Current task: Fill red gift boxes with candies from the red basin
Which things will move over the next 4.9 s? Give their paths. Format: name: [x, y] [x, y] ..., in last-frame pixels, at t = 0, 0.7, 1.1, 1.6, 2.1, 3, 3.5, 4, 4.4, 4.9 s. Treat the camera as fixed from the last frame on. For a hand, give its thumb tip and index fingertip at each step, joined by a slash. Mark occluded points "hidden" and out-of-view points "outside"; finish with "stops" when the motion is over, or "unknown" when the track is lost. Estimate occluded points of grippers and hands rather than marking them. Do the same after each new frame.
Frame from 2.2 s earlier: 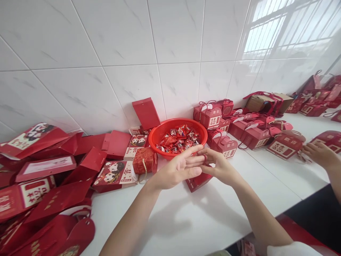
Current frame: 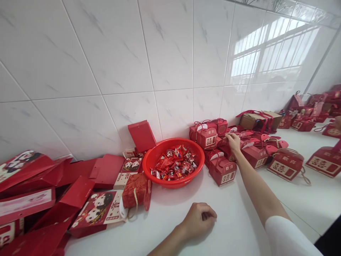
red gift box with cord handles: [226, 147] [228, 149] [228, 150] [232, 154] stops
red gift box with gold emblem: outside outside outside outside outside outside outside outside [162, 248] [177, 235]
left hand: [211, 223]/[218, 222] [212, 223]/[219, 221] [212, 222]/[219, 222] [212, 221]/[219, 220] [212, 221]/[218, 220] [184, 221]/[190, 218] [27, 248]/[27, 240] outside/[97, 250] [162, 222]/[162, 199] [171, 212]/[173, 196]
right hand: [224, 133]/[223, 134] [224, 153]/[226, 147] [224, 150]/[226, 145] [203, 180]/[196, 172] [199, 165]/[196, 158] [202, 172]/[198, 165] [203, 172]/[200, 168] [204, 171]/[201, 167] [207, 166]/[206, 165] [182, 209]/[172, 206]

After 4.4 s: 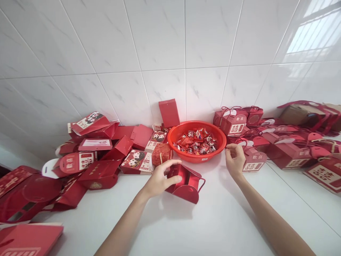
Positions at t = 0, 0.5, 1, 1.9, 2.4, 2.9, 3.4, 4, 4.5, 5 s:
red gift box with gold emblem: [184, 183] [193, 184] [193, 184] [199, 181] [201, 181] [200, 179] [197, 181] [196, 183] [193, 180] [192, 179]
left hand: [180, 178]/[182, 164] [187, 175]/[191, 165] [185, 173]/[177, 175] [195, 180]/[195, 164] [204, 186]/[205, 166] [188, 172]/[194, 165] [180, 178]/[189, 162] [200, 203]/[195, 161] [198, 189]/[185, 160] [199, 188]/[181, 160]
right hand: [227, 149]/[226, 148] [197, 175]/[189, 171] [194, 181]/[187, 173] [201, 169]/[194, 172] [202, 184]/[200, 181] [212, 175]/[204, 169] [206, 182]/[201, 162] [208, 195]/[198, 161] [203, 186]/[200, 162] [195, 179]/[201, 172]

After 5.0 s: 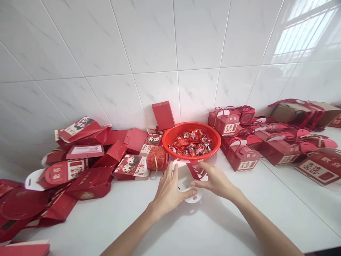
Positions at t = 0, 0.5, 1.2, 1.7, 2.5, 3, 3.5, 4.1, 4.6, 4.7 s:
handful of wrapped candies: hidden hidden hidden hidden [202, 136] [198, 134] [205, 134] [208, 131] stops
left hand: [195, 190]/[177, 163] [195, 189]/[177, 163] [190, 181]/[175, 158] [180, 149]/[180, 143] [195, 151]/[194, 148] [200, 140]/[199, 139] [195, 141]/[197, 141] [198, 148]/[199, 148] [193, 138]/[197, 135] [191, 138]/[196, 137]
right hand: [191, 181]/[197, 174] [201, 170]/[197, 177] [205, 159]/[207, 166] [203, 135]/[205, 140] [200, 136]/[200, 137] [199, 134]/[199, 135] [202, 131]/[206, 132] [206, 129]/[208, 128] stops

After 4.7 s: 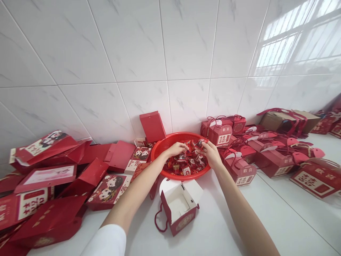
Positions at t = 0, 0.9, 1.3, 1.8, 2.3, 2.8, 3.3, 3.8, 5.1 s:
left hand: [184, 151]/[189, 150] [183, 160]/[186, 158] [183, 157]/[181, 155] [182, 157]/[185, 153] [181, 169]/[183, 161] [189, 153]/[189, 150] [190, 167]/[194, 158] [188, 167]/[191, 164] [192, 145]/[192, 136]
right hand: [200, 140]/[200, 141] [205, 144]/[203, 140] [199, 147]/[201, 140] [198, 148]/[199, 143] [198, 147]/[199, 143] stops

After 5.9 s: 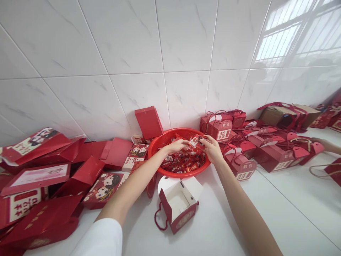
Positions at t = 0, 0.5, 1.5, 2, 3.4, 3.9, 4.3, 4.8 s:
red gift box with gold emblem: [179, 206] [179, 206] [179, 206] [181, 207] [179, 212] [182, 214] stops
handful of wrapped candies: [198, 142] [199, 143] [200, 142] [193, 153] [175, 228] hidden hidden hidden
left hand: [187, 151]/[194, 147] [184, 164]/[189, 162] [194, 152]/[194, 155] [182, 184]/[186, 183] [160, 218]/[166, 197] [170, 209]/[167, 207] [173, 229]/[169, 211] [171, 217]/[173, 197]
right hand: [199, 139]/[201, 137] [199, 138]/[200, 137] [201, 137]/[202, 136] [189, 153]/[187, 147] [182, 237]/[182, 223] [186, 218]/[191, 208] [185, 222]/[183, 197] [185, 211]/[175, 196]

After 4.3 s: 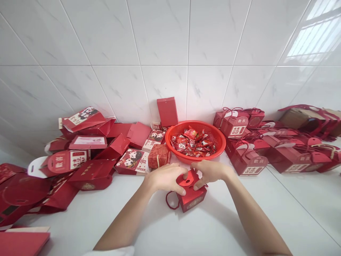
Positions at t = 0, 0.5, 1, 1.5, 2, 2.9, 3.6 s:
red gift box with gold emblem: [191, 191] [190, 190] [188, 186] [191, 175] [200, 177] [288, 171] [273, 160]
left hand: [185, 195]/[181, 183] [183, 187]/[185, 174] [176, 178]/[185, 168] [183, 161]/[189, 146] [202, 188]/[207, 153] [200, 174]/[205, 166] [201, 179]/[205, 171]
right hand: [195, 192]/[193, 176] [196, 183]/[187, 173] [195, 168]/[192, 164] [193, 162]/[191, 153] [202, 152]/[197, 147] [294, 148]/[294, 147] [273, 138]/[273, 139]

